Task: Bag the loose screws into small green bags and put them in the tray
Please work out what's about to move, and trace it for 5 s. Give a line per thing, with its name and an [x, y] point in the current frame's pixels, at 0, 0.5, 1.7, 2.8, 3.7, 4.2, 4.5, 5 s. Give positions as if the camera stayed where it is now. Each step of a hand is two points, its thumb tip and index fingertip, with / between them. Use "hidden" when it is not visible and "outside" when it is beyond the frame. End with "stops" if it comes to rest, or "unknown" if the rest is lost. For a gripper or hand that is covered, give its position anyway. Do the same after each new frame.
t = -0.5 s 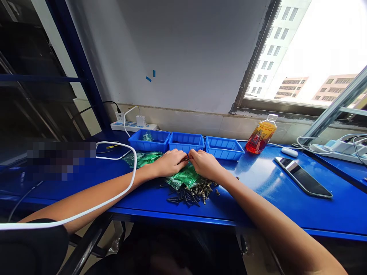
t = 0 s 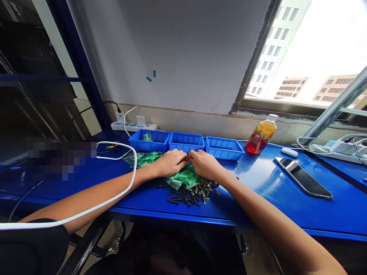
small metal screw: hidden [188, 158] [227, 133] [231, 139] hidden hidden hidden hidden
right hand: [191, 159]/[189, 161] [190, 161]/[189, 158] [228, 132]/[228, 137] [233, 138]/[230, 139] [201, 154]/[196, 155] [196, 161]/[182, 159] [193, 159]/[182, 160] [192, 158]/[183, 160]

